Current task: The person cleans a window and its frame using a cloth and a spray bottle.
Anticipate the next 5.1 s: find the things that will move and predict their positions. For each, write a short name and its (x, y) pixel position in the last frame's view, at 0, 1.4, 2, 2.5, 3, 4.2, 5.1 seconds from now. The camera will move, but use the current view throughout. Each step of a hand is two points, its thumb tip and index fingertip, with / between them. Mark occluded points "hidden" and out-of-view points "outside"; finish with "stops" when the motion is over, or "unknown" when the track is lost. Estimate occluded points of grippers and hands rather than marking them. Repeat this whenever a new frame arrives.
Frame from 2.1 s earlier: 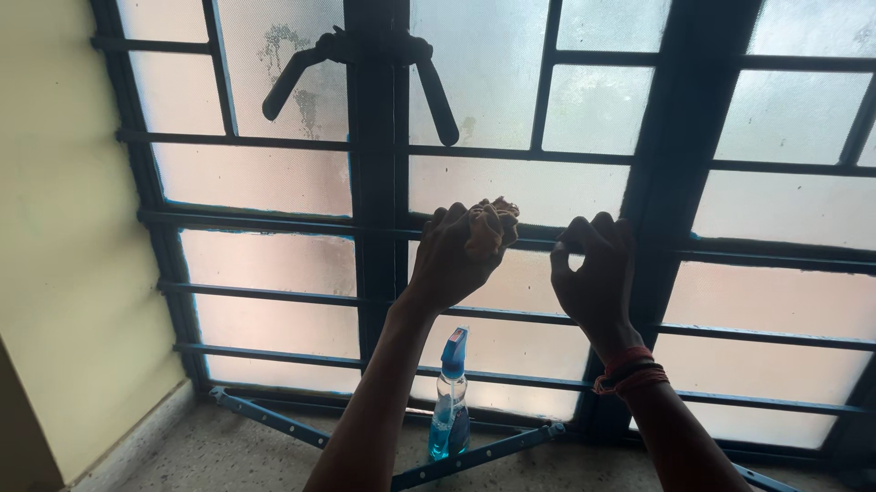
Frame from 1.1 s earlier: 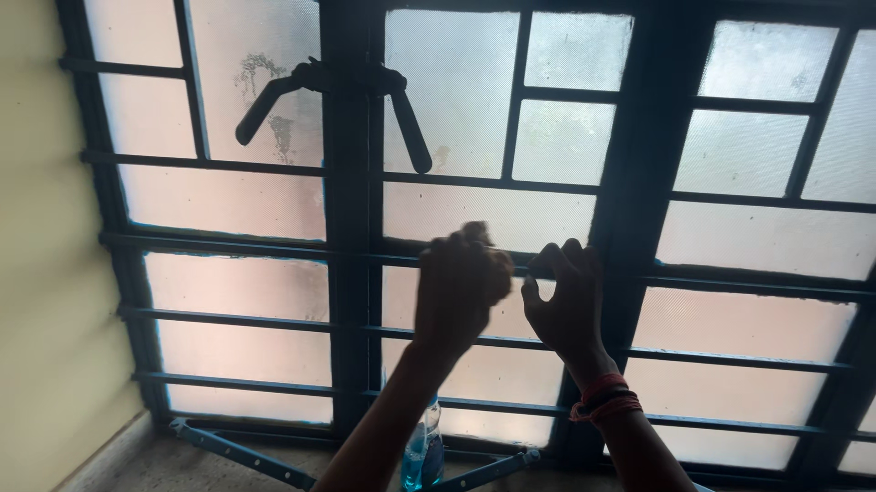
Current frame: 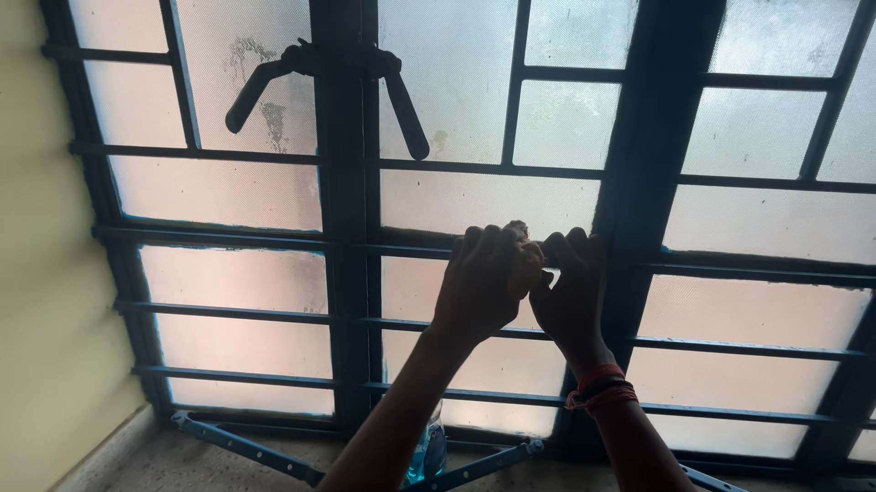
orange-brown cloth: (521, 256) (477, 245) (412, 246) (412, 247) (416, 243) (408, 244) (325, 226)
blue spray bottle: (428, 448) (428, 448) (428, 448) (428, 448) (411, 419) (499, 356) (496, 453)
left hand: (525, 270)/(516, 243) (483, 263)/(465, 244) (421, 264)/(407, 258) (417, 256)/(417, 252) (424, 252)/(413, 242) (413, 249)/(409, 251) (333, 234)/(323, 220)
right hand: (540, 262)/(542, 261) (545, 264)/(536, 257) (547, 260)/(537, 259) (509, 348)/(520, 311) (415, 382)/(426, 374) (545, 275)/(544, 293) (504, 383)/(509, 418)

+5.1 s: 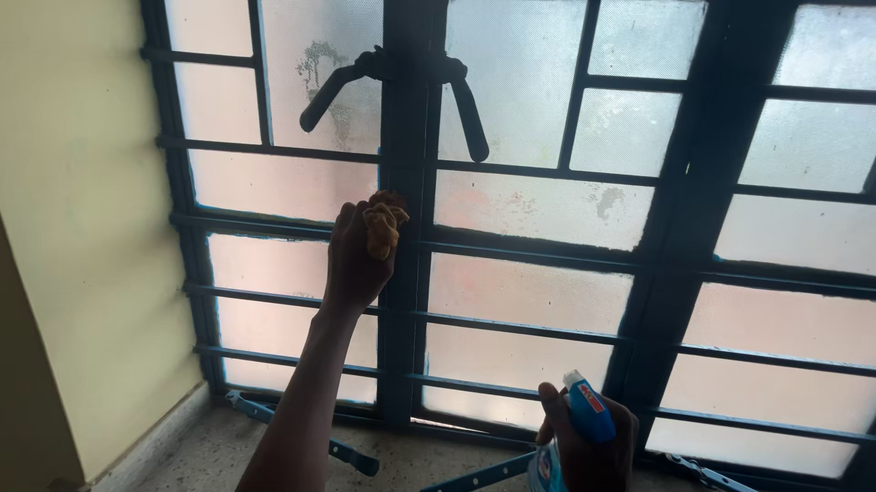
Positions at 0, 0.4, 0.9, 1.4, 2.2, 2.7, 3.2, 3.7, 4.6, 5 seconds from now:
blue spray bottle: (568, 440) (571, 435) (561, 424) (571, 437) (566, 439) (565, 437) (569, 437) (543, 439) (603, 472) (605, 471)
right hand: (549, 383)/(553, 418) (558, 382)/(556, 406) (549, 367)/(549, 398) (561, 383)/(558, 412) (552, 381)/(553, 411) (546, 378)/(549, 409) (547, 383)/(550, 408) (509, 399)/(519, 419) (613, 424)/(609, 436) (626, 421)/(625, 433)

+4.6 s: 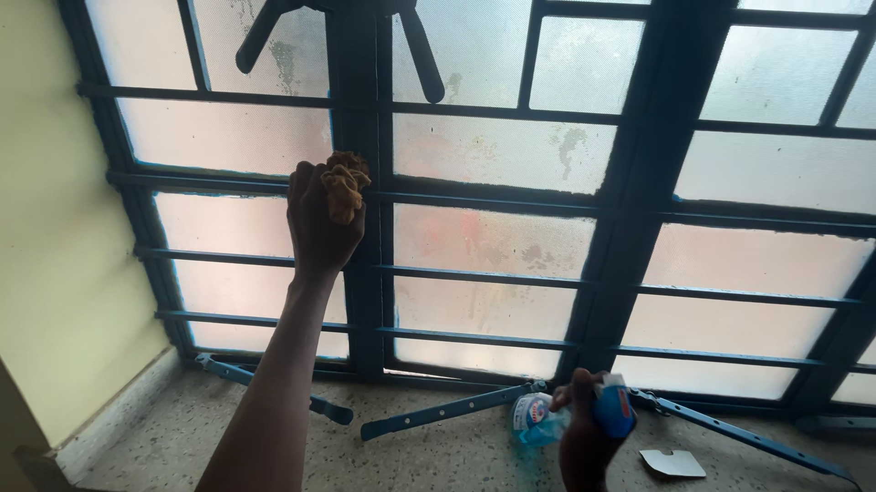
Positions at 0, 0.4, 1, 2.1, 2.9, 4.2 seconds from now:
orange-brown cloth: (344, 184) (344, 188) (343, 188) (344, 190) (344, 190) (411, 170)
blue spray bottle: (568, 414) (570, 414) (531, 423) (536, 403) (603, 389) (636, 355)
left hand: (355, 196)/(339, 181) (355, 197)/(340, 183) (355, 199)/(338, 183) (354, 199)/(339, 182) (352, 198)/(340, 186) (419, 175)/(404, 156)
right hand: (579, 369)/(575, 381) (591, 366)/(591, 377) (520, 374)/(520, 401) (532, 360)/(532, 378) (582, 360)/(627, 345) (709, 148)/(715, 149)

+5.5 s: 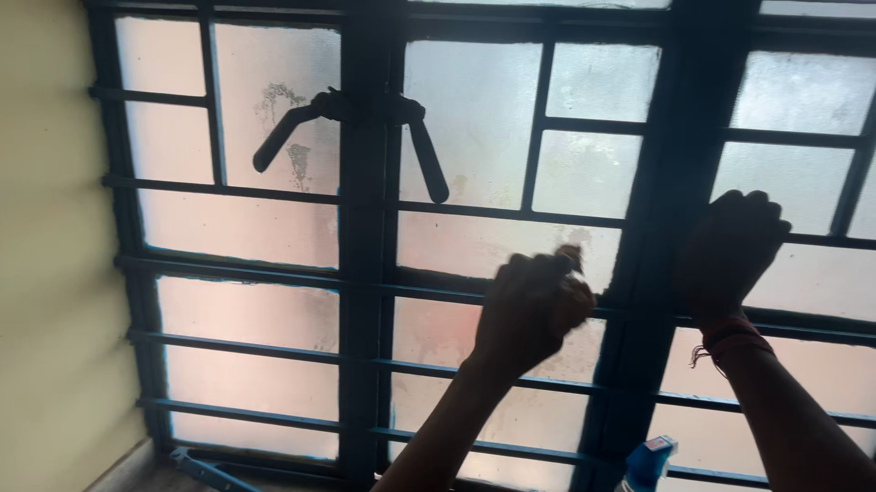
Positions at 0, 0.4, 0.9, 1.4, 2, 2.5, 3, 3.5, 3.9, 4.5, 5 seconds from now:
orange-brown cloth: (571, 287) (427, 265) (514, 289) (612, 265) (487, 248) (627, 289) (438, 281) (474, 278) (488, 286) (521, 297) (544, 308)
left hand: (574, 294)/(568, 282) (439, 260)/(433, 269) (521, 287)/(513, 298) (616, 257)/(604, 255) (497, 240)/(492, 248) (643, 299)/(616, 260) (449, 267)/(442, 270) (475, 273)/(472, 292) (499, 297)/(489, 304) (527, 295)/(511, 303) (544, 320)/(537, 297)
right hand: (700, 212)/(722, 229) (707, 212)/(723, 229) (703, 212)/(724, 228) (695, 211)/(720, 227) (699, 206)/(715, 225) (682, 211)/(719, 224) (690, 211)/(715, 232) (701, 218)/(721, 232) (703, 221)/(730, 236) (703, 216)/(723, 234) (706, 214)/(714, 232)

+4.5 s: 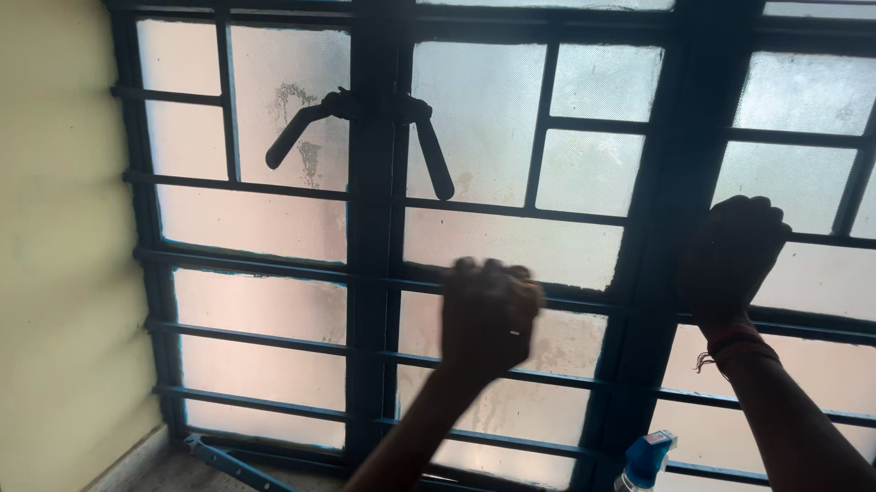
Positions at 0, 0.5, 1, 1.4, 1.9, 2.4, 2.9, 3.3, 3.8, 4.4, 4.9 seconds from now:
orange-brown cloth: (521, 295) (545, 306) (402, 316) (450, 335) (511, 346) (612, 368) (422, 337) (433, 351) (602, 387) (430, 354) (586, 379)
left hand: (528, 294)/(513, 301) (545, 318)/(538, 295) (415, 323)/(402, 288) (455, 340)/(434, 299) (528, 344)/(514, 319) (635, 407)/(617, 331) (429, 338)/(430, 311) (439, 354)/(433, 355) (622, 416)/(612, 374) (441, 356)/(429, 359) (596, 398)/(584, 348)
right hand: (707, 219)/(726, 237) (709, 216)/(717, 234) stops

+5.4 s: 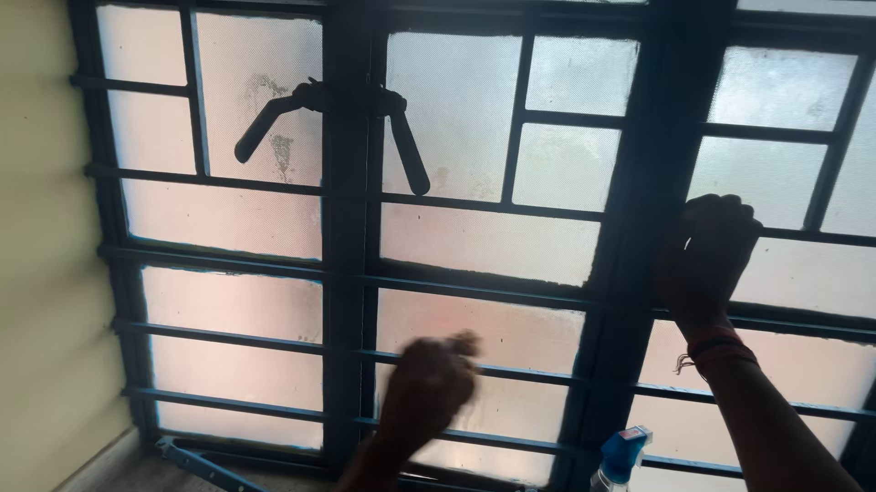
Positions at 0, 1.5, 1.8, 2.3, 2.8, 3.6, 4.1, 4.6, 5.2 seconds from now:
orange-brown cloth: (457, 361) (382, 367) (382, 393) (406, 402) (429, 400) (445, 403) (446, 411) (428, 412) (432, 408)
left hand: (471, 374)/(459, 386) (385, 378)/(398, 355) (393, 409)/(376, 382) (427, 406)/(415, 369) (486, 431)/(469, 380) (454, 444)/(445, 391) (473, 440)/(459, 396) (432, 436)/(432, 415) (438, 431)/(433, 418)
right hand: (680, 214)/(686, 229) (685, 217)/(685, 234) (689, 215)/(688, 230) (681, 220)/(685, 232) (682, 217)/(684, 234) (685, 233)/(683, 239) (522, 282)/(521, 291) (607, 237)/(612, 242) (591, 194)/(586, 191)

